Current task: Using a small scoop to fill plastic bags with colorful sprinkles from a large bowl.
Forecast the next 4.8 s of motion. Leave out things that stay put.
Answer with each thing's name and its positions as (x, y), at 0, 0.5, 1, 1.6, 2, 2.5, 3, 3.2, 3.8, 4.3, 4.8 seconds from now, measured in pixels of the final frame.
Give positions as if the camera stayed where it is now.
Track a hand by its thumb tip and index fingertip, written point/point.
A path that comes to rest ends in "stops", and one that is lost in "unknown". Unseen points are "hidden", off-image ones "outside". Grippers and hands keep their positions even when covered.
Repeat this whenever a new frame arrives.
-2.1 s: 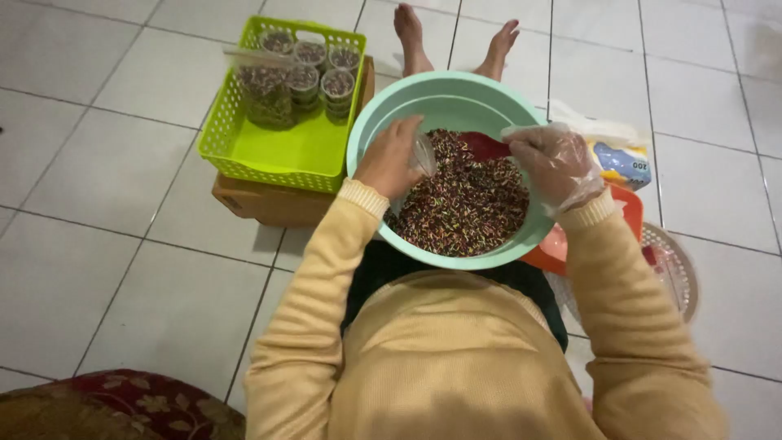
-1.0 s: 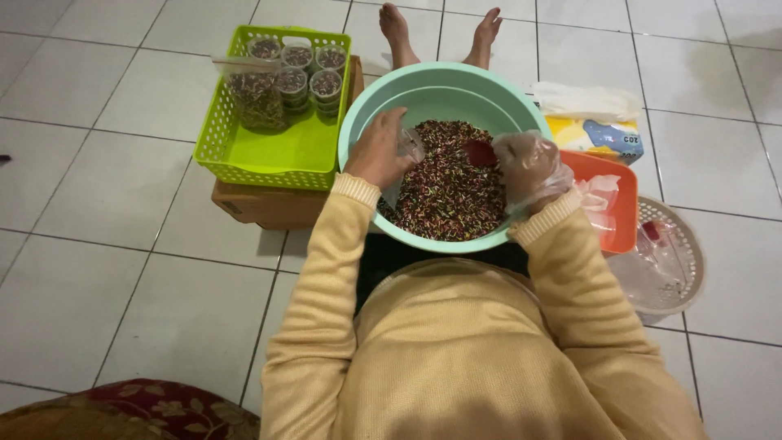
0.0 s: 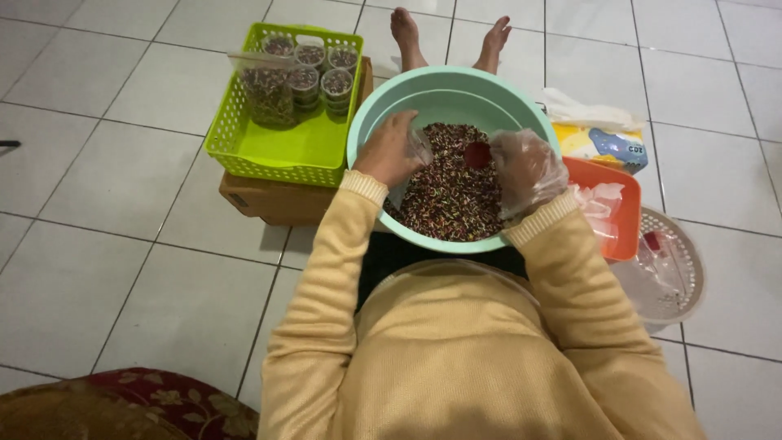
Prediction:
dark red plastic scoop: (478, 155) (477, 139) (469, 136) (477, 152) (446, 134) (469, 154) (462, 129) (450, 128) (471, 159) (476, 138) (465, 131)
right hand: (487, 137)/(492, 145) (492, 134)/(488, 138) (491, 129)/(488, 132) (499, 149)/(489, 150) (484, 139)/(475, 137) (497, 131)/(489, 149) (503, 123)/(489, 127) (493, 125)/(483, 125) (478, 145)/(483, 137) (513, 127)/(508, 128) (506, 119)/(498, 127)

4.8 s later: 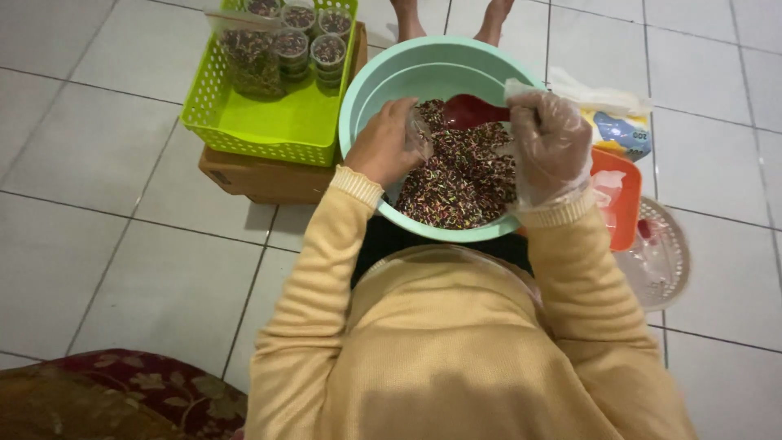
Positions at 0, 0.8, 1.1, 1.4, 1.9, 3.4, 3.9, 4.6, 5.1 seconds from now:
dark red plastic scoop: (472, 111) (475, 140) (476, 131) (449, 116) (479, 133) (474, 137) (469, 139) (476, 122) (471, 143)
right hand: (517, 100)/(508, 108) (499, 127)/(499, 132) (502, 121)/(502, 119) (492, 115)/(473, 109) (495, 116)/(490, 117) (496, 114)/(505, 133) (496, 119)/(497, 135) (501, 117)/(497, 111) (498, 125)/(498, 129)

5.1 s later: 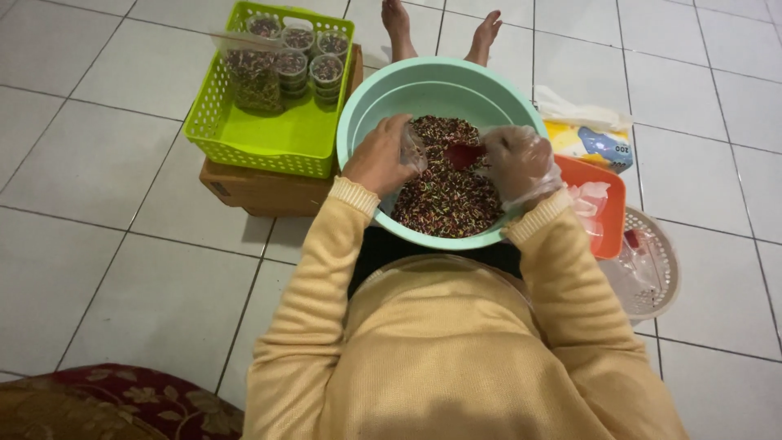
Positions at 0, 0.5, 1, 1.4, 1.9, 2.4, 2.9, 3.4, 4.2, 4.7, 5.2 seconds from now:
dark red plastic scoop: (463, 155) (462, 129) (464, 144) (463, 150) (440, 132) (466, 152) (465, 139) (463, 138) (461, 137) (462, 141) (460, 154)
right hand: (488, 138)/(488, 141) (509, 114)/(494, 120) (488, 131)/(484, 131) (493, 127)/(491, 134) (485, 122)/(471, 128) (480, 144)/(482, 146) (502, 126)/(493, 128) (495, 125)/(489, 128) (494, 127)/(487, 119) (489, 124)/(483, 129) (489, 132)/(480, 138)

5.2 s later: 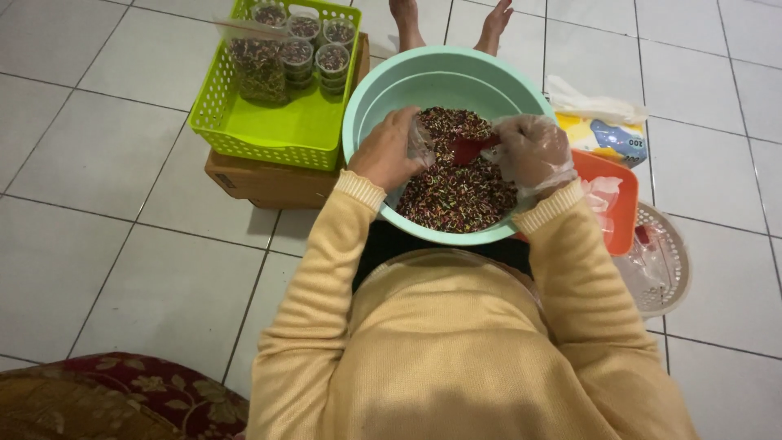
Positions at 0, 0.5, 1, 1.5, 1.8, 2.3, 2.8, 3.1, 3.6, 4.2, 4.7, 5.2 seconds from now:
dark red plastic scoop: (470, 149) (453, 127) (468, 150) (465, 146) (447, 128) (479, 155) (475, 155) (460, 126) (471, 146) (470, 146) (469, 121) (463, 148)
right hand: (501, 127)/(492, 132) (504, 114)/(487, 120) (494, 135)/(486, 137) (516, 124)/(505, 122) (491, 112)/(471, 114) (506, 148)/(501, 144) (520, 135)/(511, 130) (512, 108)/(490, 118) (491, 137)/(486, 136) (506, 127)/(500, 123) (513, 106)/(498, 110) (497, 127)/(485, 129)

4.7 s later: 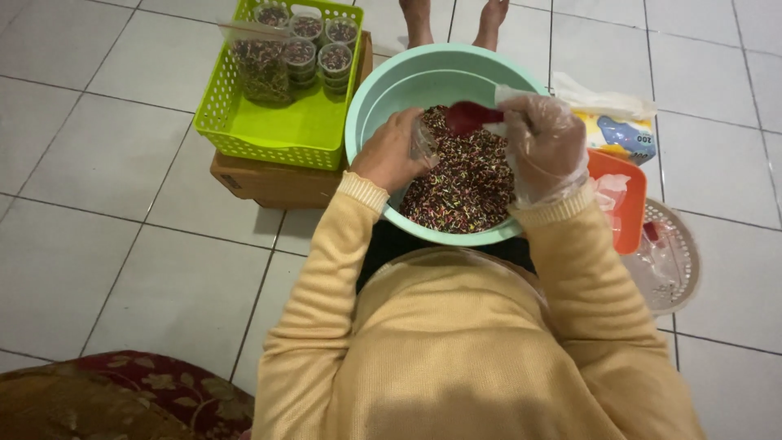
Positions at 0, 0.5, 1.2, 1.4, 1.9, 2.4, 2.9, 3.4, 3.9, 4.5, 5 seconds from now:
dark red plastic scoop: (472, 117) (466, 144) (453, 130) (463, 120) (466, 150) (469, 152) (451, 131) (464, 149) (468, 145) (472, 136) (471, 149)
right hand: (517, 101)/(502, 106) (501, 123)/(488, 125) (502, 110)/(483, 112) (512, 110)/(498, 109) (487, 143)/(477, 136) (503, 131)/(497, 130) (495, 125)/(477, 124) (492, 139)/(483, 135) (503, 124)/(494, 122) (500, 117)/(490, 120) (497, 124)/(501, 125)

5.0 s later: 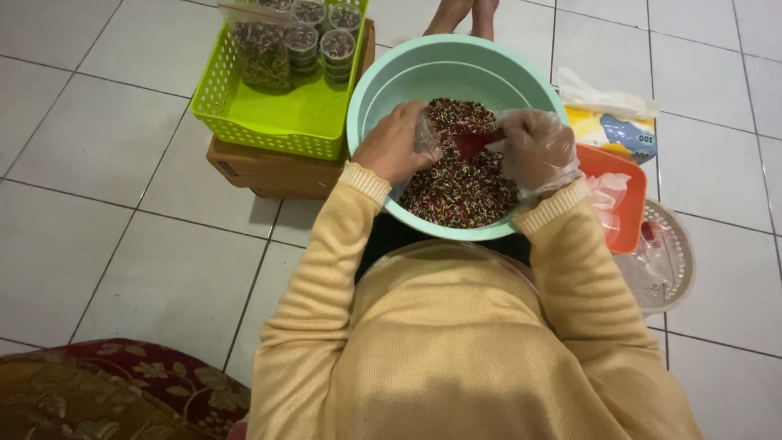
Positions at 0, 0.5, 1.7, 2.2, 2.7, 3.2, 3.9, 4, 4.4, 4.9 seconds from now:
dark red plastic scoop: (474, 143) (471, 122) (475, 135) (467, 106) (470, 140) (475, 137) (477, 134) (479, 134) (472, 143) (476, 133)
left hand: (438, 157)/(425, 106) (436, 157)/(424, 106) (437, 135)/(420, 73) (440, 153)/(432, 88) (435, 152)/(425, 90) (429, 156)/(420, 97) stops
right hand: (502, 118)/(505, 120) (525, 106)/(513, 113) (519, 111)/(507, 119) (526, 101)/(512, 104) (493, 138)/(485, 131) (525, 116)/(514, 108) (510, 121)/(494, 120) (505, 135)/(493, 125) (495, 130)/(486, 131) (526, 118)/(513, 109)

